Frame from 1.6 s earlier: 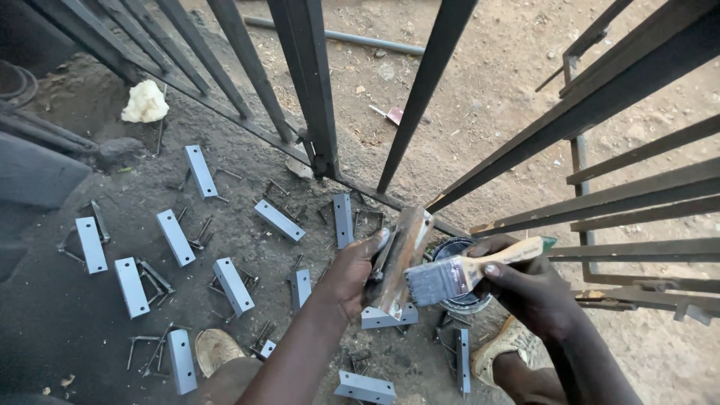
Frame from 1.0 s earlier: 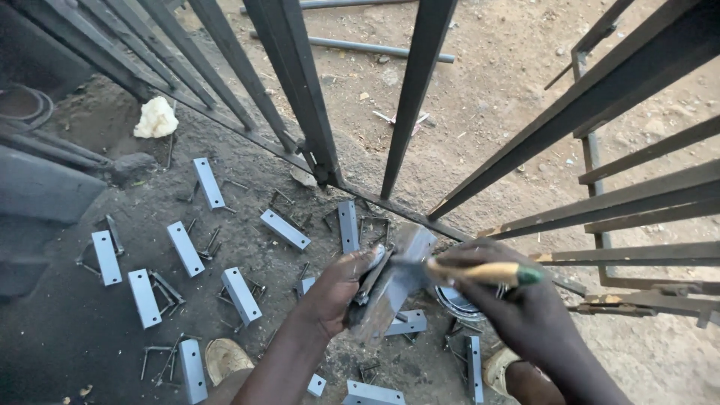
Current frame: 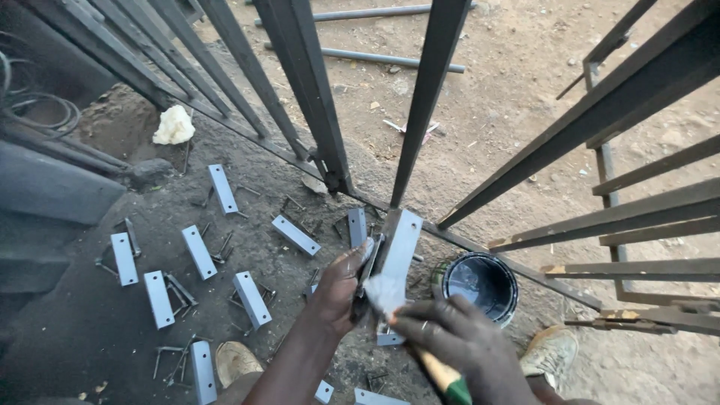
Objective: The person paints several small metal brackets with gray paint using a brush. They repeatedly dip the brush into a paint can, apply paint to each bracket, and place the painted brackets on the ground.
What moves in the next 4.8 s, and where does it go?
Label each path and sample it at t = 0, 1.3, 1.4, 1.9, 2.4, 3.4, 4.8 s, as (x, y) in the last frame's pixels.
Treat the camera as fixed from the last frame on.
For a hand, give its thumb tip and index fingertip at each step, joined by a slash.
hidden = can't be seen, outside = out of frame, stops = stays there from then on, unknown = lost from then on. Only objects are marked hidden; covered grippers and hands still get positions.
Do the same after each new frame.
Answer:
wooden paintbrush with green tip: (419, 343) (425, 339) (438, 307) (505, 259) (519, 247) (493, 268) (496, 275)
metal angle bracket with two bolts: (395, 268) (374, 264) (386, 268) (415, 317) (422, 293) (410, 283) (375, 249)
left hand: (369, 242)/(387, 252) (357, 245)/(373, 249) (358, 248)/(380, 260) (426, 294)/(430, 301) (413, 298)/(413, 280) (396, 275)/(396, 261) (361, 237)/(371, 248)
right hand: (420, 349)/(391, 323) (417, 357)/(392, 338) (430, 311)/(417, 304) (499, 258)/(489, 250) (507, 245)/(503, 236) (487, 267)/(476, 260) (491, 276)/(493, 269)

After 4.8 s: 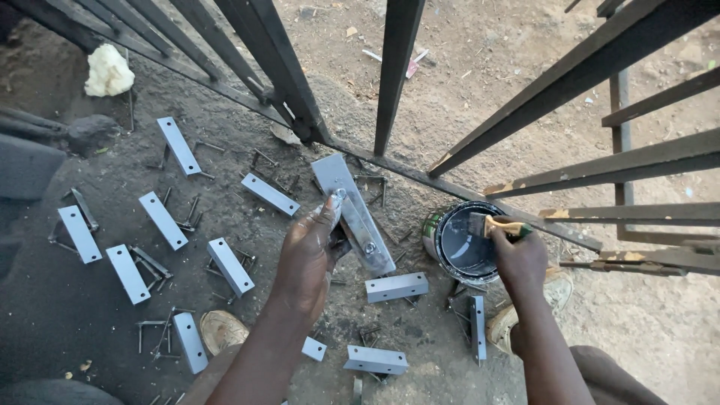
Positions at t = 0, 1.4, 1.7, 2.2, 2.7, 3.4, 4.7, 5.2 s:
wooden paintbrush with green tip: (495, 227) (471, 272) (461, 291) (461, 269) (470, 254) (510, 228) (483, 322) (513, 332)
metal angle bracket with two bolts: (353, 216) (339, 214) (338, 217) (357, 255) (376, 272) (381, 299) (390, 222) (419, 230)
left hand: (334, 203)/(348, 214) (316, 204)/(328, 214) (314, 205)/(330, 218) (343, 232)/(351, 256) (359, 244)/(367, 272) (366, 254)/(375, 285) (338, 224)/(371, 202) (376, 241)/(393, 215)
right hand: (489, 229)/(491, 221) (472, 277)/(457, 277) (452, 306)/(455, 277) (442, 271)/(453, 245) (446, 258)/(452, 228) (494, 227)/(501, 195) (477, 296)/(460, 273) (492, 298)/(479, 275)

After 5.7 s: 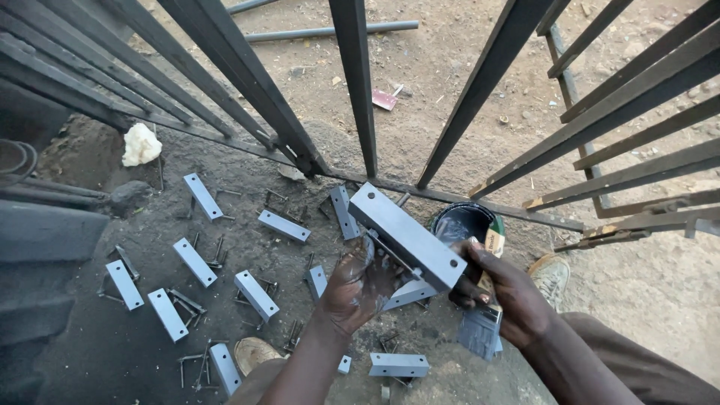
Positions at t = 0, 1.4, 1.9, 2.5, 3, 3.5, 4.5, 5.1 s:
wooden paintbrush with green tip: (487, 287) (477, 269) (443, 287) (472, 248) (457, 237) (458, 259) (460, 258) (464, 259)
metal angle bracket with two bolts: (406, 236) (429, 219) (398, 237) (346, 226) (368, 228) (366, 223) (388, 244) (375, 229)
left hand: (369, 255)/(398, 234) (433, 258)/(429, 244) (416, 264)/(416, 248) (337, 240)/(348, 248) (353, 236)/(356, 233) (344, 228)/(349, 219) (367, 242)/(368, 233) (353, 236)/(355, 228)
right hand: (471, 245)/(445, 254) (450, 248)/(452, 271) (407, 280)/(420, 284) (504, 215)/(451, 237) (449, 248)/(442, 222) (444, 266)/(435, 253) (443, 265)/(432, 238) (452, 265)/(442, 246)

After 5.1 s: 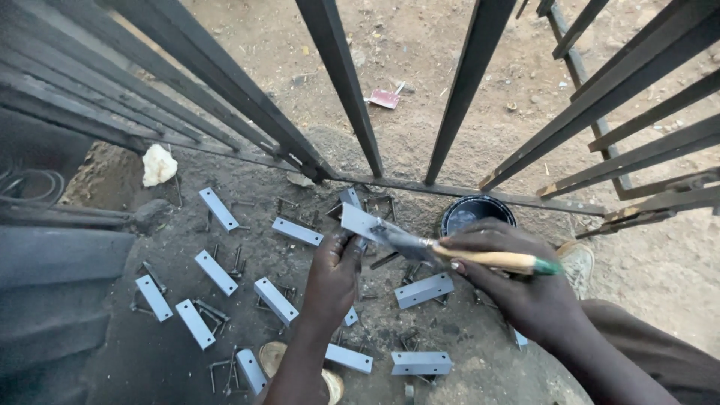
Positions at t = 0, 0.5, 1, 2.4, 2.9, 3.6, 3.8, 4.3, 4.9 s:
wooden paintbrush with green tip: (467, 256) (461, 260) (474, 269) (495, 247) (449, 262) (454, 270) (452, 270) (468, 273) (462, 276)
metal angle bracket with two bolts: (380, 231) (398, 235) (393, 237) (401, 264) (420, 268) (413, 248) (407, 254) (407, 244) (393, 238)
left hand: (358, 239)/(361, 231) (372, 245)/(361, 233) (368, 247)/(356, 236) (397, 286)/(404, 277) (420, 296)/(428, 307) (420, 274)/(414, 268) (403, 270)/(380, 245) (376, 262)/(368, 258) (377, 253)/(384, 249)
right hand: (454, 264)/(444, 245) (442, 267)/(428, 252) (456, 271)/(443, 257) (480, 257)/(479, 273) (438, 282)/(443, 261) (438, 269)/(448, 272) (433, 268)/(444, 287) (444, 255)/(448, 266) (434, 260)/(442, 263)

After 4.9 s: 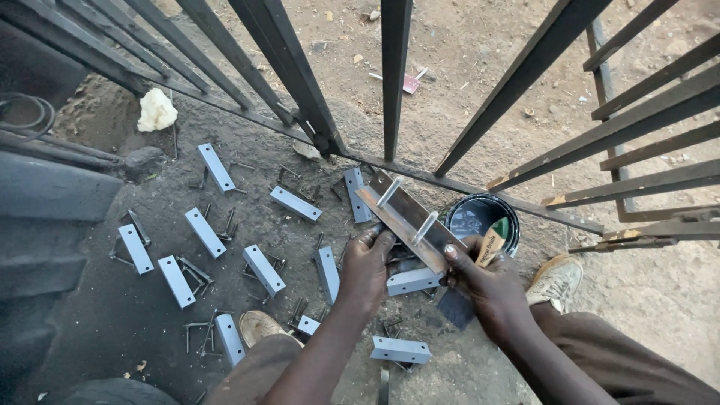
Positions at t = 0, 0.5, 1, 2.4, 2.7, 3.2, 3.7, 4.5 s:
wooden paintbrush with green tip: (477, 270) (511, 242) (492, 215) (552, 197) (514, 201) (517, 177) (514, 185) (493, 189)
metal angle bracket with two bolts: (409, 222) (383, 203) (372, 199) (399, 205) (412, 209) (429, 246) (424, 243) (435, 226)
left hand: (390, 234)/(396, 231) (363, 216)/(369, 209) (353, 215)/(357, 209) (375, 207)/(378, 197) (384, 205)/(372, 196) (412, 231)/(413, 245) (411, 239)/(413, 225) (407, 219)/(410, 222)
right hand: (450, 250)/(458, 254) (535, 212)/(497, 227) (479, 220)/(482, 212) (566, 200)/(548, 185) (514, 202)/(504, 193) (507, 180)/(498, 168) (508, 185)/(501, 175) (488, 195)/(481, 178)

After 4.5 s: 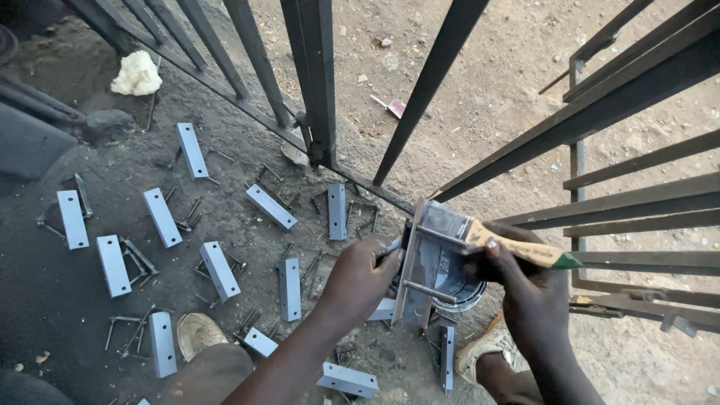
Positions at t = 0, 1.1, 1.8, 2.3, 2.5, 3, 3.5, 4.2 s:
wooden paintbrush with green tip: (495, 242) (483, 274) (496, 278) (519, 246) (491, 260) (478, 268) (478, 267) (511, 244)
metal angle bracket with two bolts: (426, 264) (404, 242) (416, 255) (423, 264) (411, 243) (411, 251) (408, 254) (425, 289)
left hand: (400, 253)/(401, 256) (383, 233)/(370, 222) (391, 248)/(395, 251) (400, 258)/(407, 262) (386, 243)/(381, 228) (388, 249)/(381, 239) (385, 253)/(386, 246) (399, 274)/(405, 274)
right hand: (490, 247)/(483, 228) (473, 273)/(460, 263) (481, 280)/(468, 274) (521, 248)/(508, 232) (491, 268)/(485, 245) (461, 270)/(447, 261) (471, 270)/(455, 259) (504, 245)/(502, 227)

